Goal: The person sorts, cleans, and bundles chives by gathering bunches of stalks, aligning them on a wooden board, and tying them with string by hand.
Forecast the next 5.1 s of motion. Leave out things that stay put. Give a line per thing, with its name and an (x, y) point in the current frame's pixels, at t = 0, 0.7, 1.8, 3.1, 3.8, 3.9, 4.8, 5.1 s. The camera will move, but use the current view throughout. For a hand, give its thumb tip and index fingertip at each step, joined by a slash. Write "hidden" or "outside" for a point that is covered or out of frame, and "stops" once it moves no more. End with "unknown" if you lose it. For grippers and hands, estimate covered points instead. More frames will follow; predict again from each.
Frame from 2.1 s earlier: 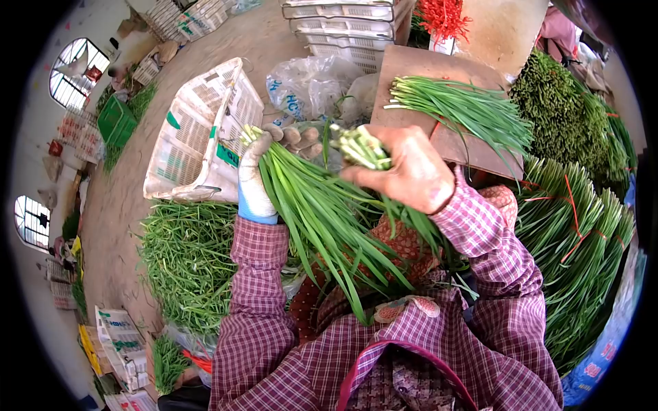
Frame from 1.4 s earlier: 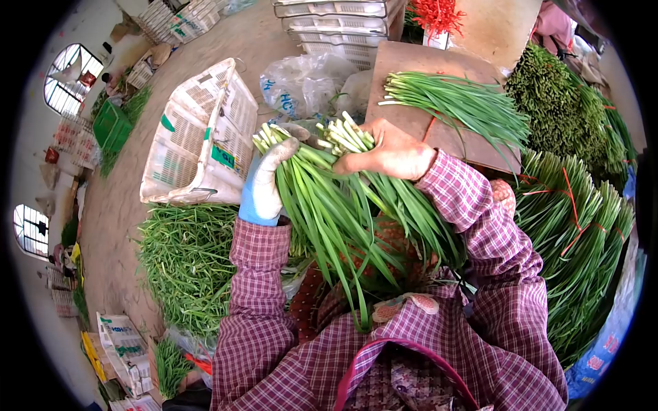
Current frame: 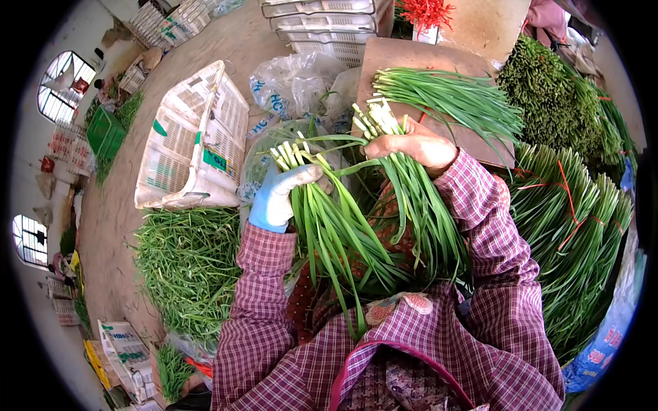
bunch of green chives: (325, 218) (329, 214) (336, 214) (269, 215) (247, 221) (248, 222) (308, 227) (304, 220)
bunch of green chives: (413, 185) (410, 192) (415, 198) (442, 167) (441, 164) (441, 165) (383, 207) (338, 226)
left hand: (308, 170)/(319, 159) (313, 161)/(318, 157) (316, 157)/(325, 146) (183, 140)/(200, 127) (183, 139)/(202, 124) (198, 138)/(211, 125) (272, 155)/(289, 149) (264, 173)/(284, 146)
right hand: (372, 149)/(355, 142) (356, 162)/(363, 133) (363, 158)/(363, 149) (394, 118)/(388, 99) (398, 102)/(388, 87) (395, 99)/(385, 85) (328, 154)/(331, 155) (280, 180)/(281, 165)

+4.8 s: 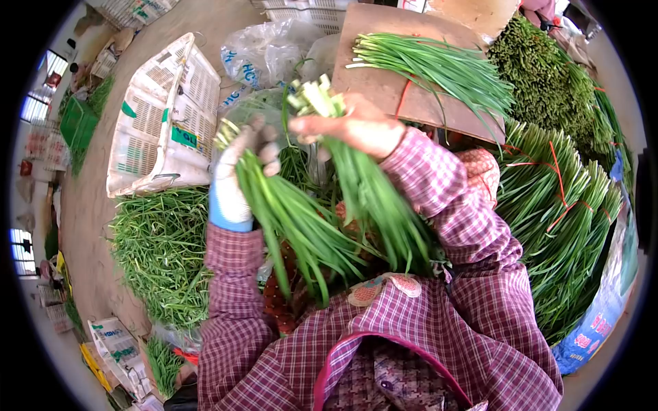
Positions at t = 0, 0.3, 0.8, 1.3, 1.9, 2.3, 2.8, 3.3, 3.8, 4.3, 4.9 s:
bunch of green chives: (280, 209) (275, 200) (308, 224) (272, 233) (258, 228) (260, 230) (230, 209) (211, 180) (201, 165) (204, 151) (206, 146)
bunch of green chives: (365, 183) (314, 206) hidden hidden hidden hidden hidden hidden hidden hidden hidden
single chive stalk: hidden hidden hidden hidden (252, 144) (248, 188) hidden hidden hidden hidden hidden
left hand: (235, 127)/(255, 119) (228, 148)/(251, 116) (269, 174)/(284, 154) (212, 205)/(224, 185) (199, 184)/(208, 165) (206, 187)/(214, 159) (163, 154)/(177, 131) (156, 119)/(175, 106) (139, 116)/(152, 103) (145, 102)/(158, 89) (203, 96)/(182, 80)
right hand: (300, 124)/(304, 125) (246, 155)/(248, 138) (243, 158)/(276, 149) (325, 192)/(331, 182) (276, 171)/(266, 170) (275, 205)/(268, 199) (256, 177)/(247, 161) (235, 169)/(245, 147) (295, 94)/(303, 92) (240, 170)/(251, 151) (313, 128)/(315, 119)

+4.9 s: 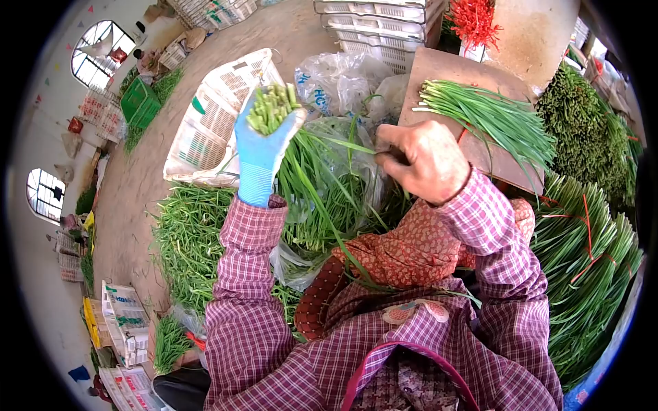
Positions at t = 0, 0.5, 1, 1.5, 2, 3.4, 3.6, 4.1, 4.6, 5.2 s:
bunch of green chives: (293, 154) (324, 160) (394, 178) (418, 219) (409, 216) (441, 124) (511, 72) (505, 89) (473, 109) (469, 108)
left hand: (300, 113)/(281, 94) (332, 119)/(319, 95) (485, 203)/(489, 192) (489, 262)/(489, 256) (476, 281)/(480, 275) (448, 89)/(453, 59) (477, 3)/outside (461, 101)/(453, 78) (459, 128)/(461, 108) (413, 91)/(407, 85)
right hand: (388, 158)/(390, 152) (395, 178)/(405, 134) (407, 193)/(409, 159) (456, 201)/(452, 168) (437, 226)/(443, 219) (429, 170)/(466, 95) (530, 111)/(539, 56) (517, 101)/(513, 67) (476, 121)/(472, 86) (469, 108)/(474, 85)

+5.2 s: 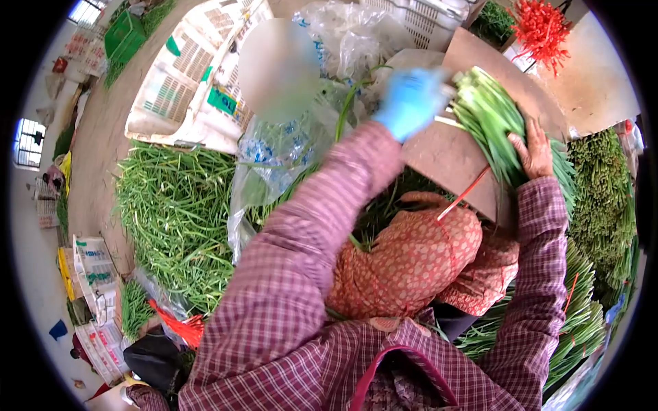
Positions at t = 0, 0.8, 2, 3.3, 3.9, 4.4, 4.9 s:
bunch of green chives: (501, 125) (517, 141) stops
clear plastic bag with blue print: (283, 149) (287, 141) (273, 150) (291, 133) stops
bunch of green chives: hidden (269, 187) (269, 187) (261, 178) (322, 177) stops
left hand: (449, 92)/(443, 78) (275, 213)/(279, 214) (248, 205)/(249, 199) (255, 206)/(259, 204) (297, 219)/(294, 211) (301, 222)/(286, 207) (312, 217)/(300, 204)
right hand: (508, 135)/(521, 108) (327, 161)/(340, 163) (298, 113)/(321, 105) (292, 177)/(300, 190) (280, 203)/(298, 210) (276, 209)/(287, 211) (288, 204)/(295, 207)

